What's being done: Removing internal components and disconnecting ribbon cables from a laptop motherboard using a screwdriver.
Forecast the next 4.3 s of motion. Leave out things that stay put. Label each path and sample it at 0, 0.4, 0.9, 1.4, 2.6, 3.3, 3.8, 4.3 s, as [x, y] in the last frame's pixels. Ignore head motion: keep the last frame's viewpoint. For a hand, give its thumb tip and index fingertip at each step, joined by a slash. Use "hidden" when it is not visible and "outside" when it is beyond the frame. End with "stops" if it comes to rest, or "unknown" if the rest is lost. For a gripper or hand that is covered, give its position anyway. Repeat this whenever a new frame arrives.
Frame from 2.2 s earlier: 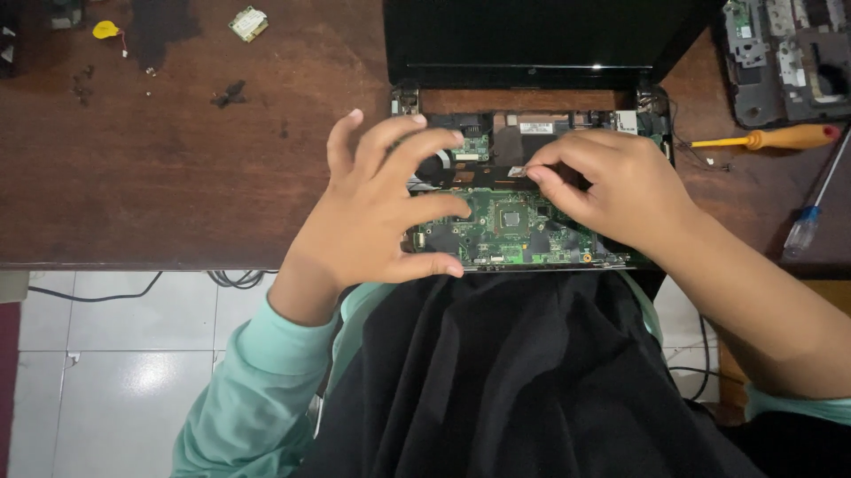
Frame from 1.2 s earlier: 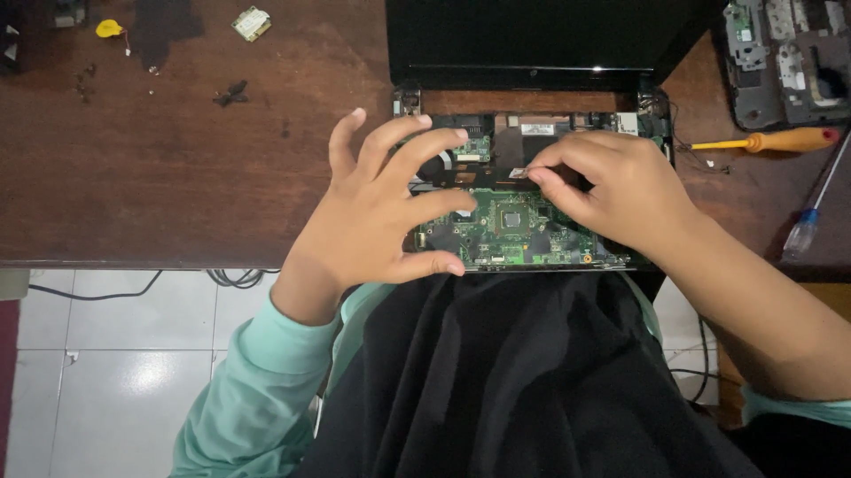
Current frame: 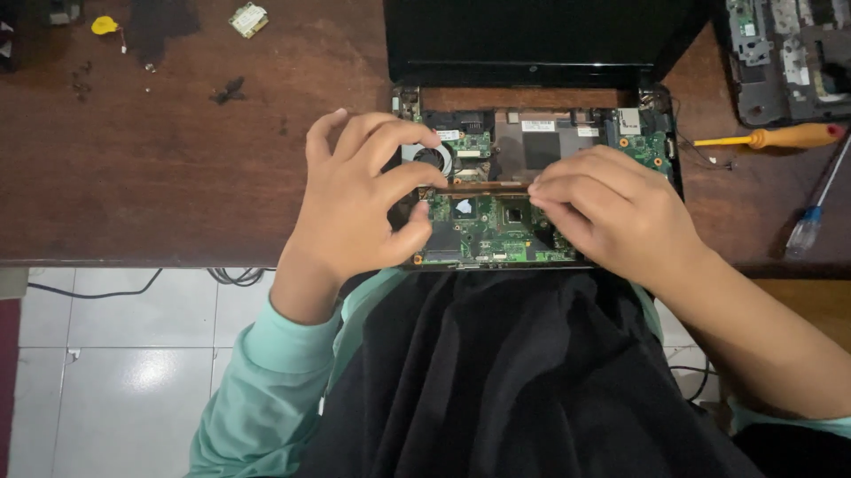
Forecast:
copper heatsink plate with black strip: [489, 190] [492, 203] [489, 206] [492, 210] [489, 206] [487, 204] [494, 193] [494, 193]
left hand: [422, 201]/[433, 190] [417, 202]/[430, 192] [433, 214]/[433, 201] [441, 215]/[435, 200] [462, 216]/[444, 220] [462, 235]/[460, 207] [60, 85]/[71, 73] [68, 122]/[53, 94]
right hand: [534, 199]/[540, 197] [533, 214]/[551, 213] [518, 231]/[531, 220] [516, 227]/[519, 212] [514, 225]/[507, 208] [591, 237]/[595, 211] [766, 191]/[769, 164] [756, 149]/[780, 87]

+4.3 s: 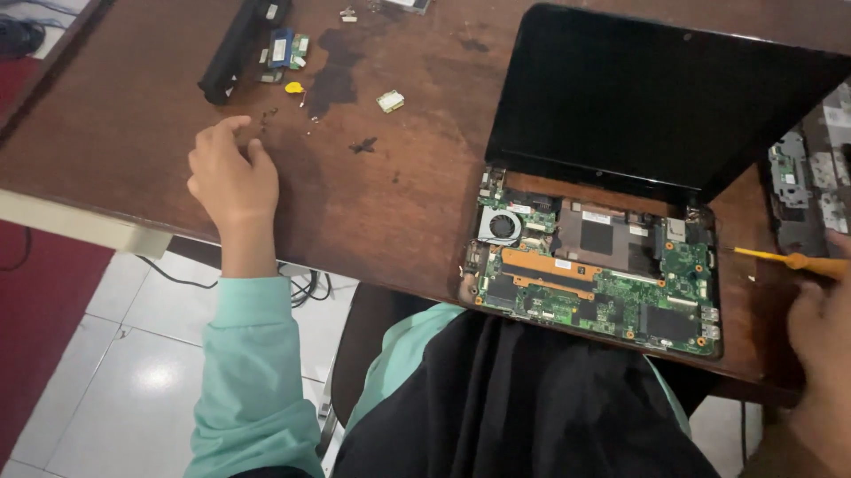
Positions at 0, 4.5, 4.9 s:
yellow screwdriver with red cap: [808, 263] [848, 288] [692, 261]
left hand: [250, 144]/[248, 124] [430, 155]/[432, 165] [492, 213]/[483, 200]
right hand: [809, 284]/[832, 233] [832, 330]/[844, 328] [665, 298]/[709, 296]

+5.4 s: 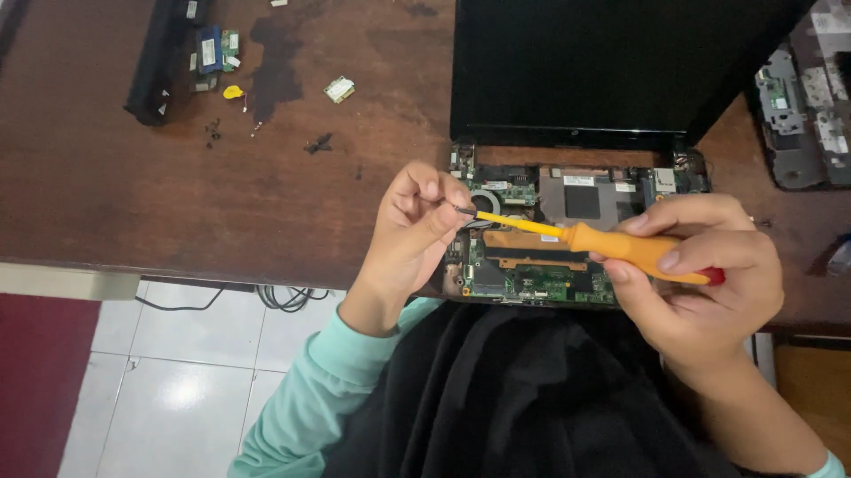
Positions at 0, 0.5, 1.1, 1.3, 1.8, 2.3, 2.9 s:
yellow screwdriver with red cap: [606, 244] [625, 257] [653, 235] [679, 236] [596, 234] [589, 239] [586, 241]
tiny dark screw: [463, 208] [482, 217] [507, 212] [532, 243] [505, 259] stops
left hand: [453, 210]/[431, 198] [473, 215]/[447, 216] [499, 230]/[483, 197] [499, 242]/[501, 231] [500, 254]/[499, 249] stops
right hand: [612, 261]/[675, 258] [619, 288]/[716, 260] [670, 249]/[747, 223] [682, 234]/[724, 208] [585, 249]/[632, 206] [575, 257]/[618, 215] [572, 259]/[616, 216]

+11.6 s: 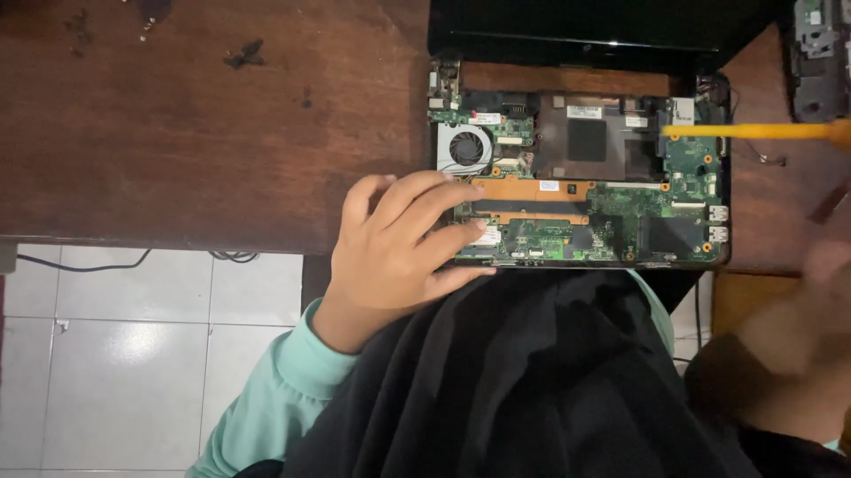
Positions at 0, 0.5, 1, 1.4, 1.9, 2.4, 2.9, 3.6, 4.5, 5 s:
copper heatsink plate with black strip: [532, 202] [531, 197] [519, 197] [519, 193] [521, 192] [528, 195] [605, 211] [529, 191] [535, 191] [524, 183]
yellow screwdriver with red cap: [818, 131] [633, 180] [597, 192] [566, 205] [566, 207] [566, 185] [595, 199] [560, 211] [583, 198] [557, 222]
right hand: [784, 156]/[819, 159] [630, 191]/[717, 118] [578, 214]/[642, 148] [596, 208]/[556, 180] [529, 203]/[555, 178] [559, 181]/[548, 136] [583, 227]/[551, 165] [550, 206]/[564, 180] [583, 210]/[561, 153] [533, 226]/[544, 191]

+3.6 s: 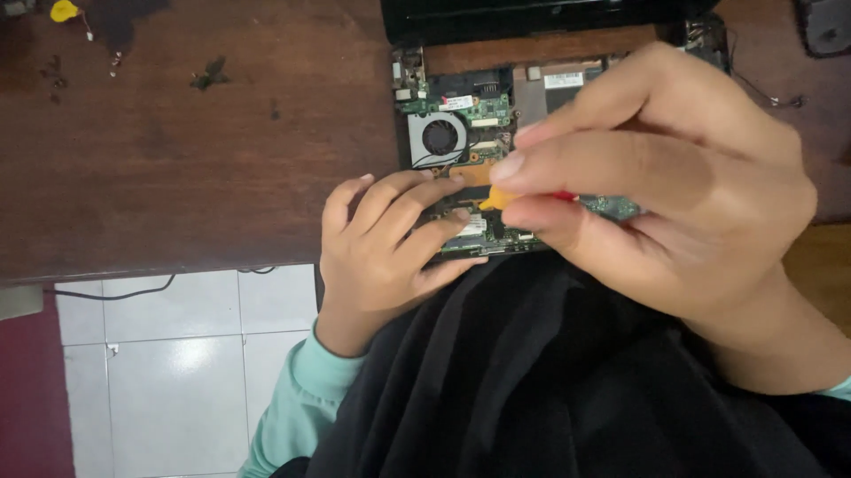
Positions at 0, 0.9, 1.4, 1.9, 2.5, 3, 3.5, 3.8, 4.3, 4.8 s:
yellow screwdriver with red cap: [512, 198] [528, 183] [508, 211] [517, 199] [530, 178] [522, 188] [519, 192] [516, 206] [511, 199] [519, 198]
right hand: [501, 195]/[512, 165] [527, 196]/[502, 137] [485, 217]/[489, 180] [538, 191]/[503, 169] [537, 195]/[509, 135] [499, 190]/[495, 157] [532, 185]/[492, 153] [489, 198]/[493, 181] [511, 203]/[489, 165] [495, 218]/[489, 161]

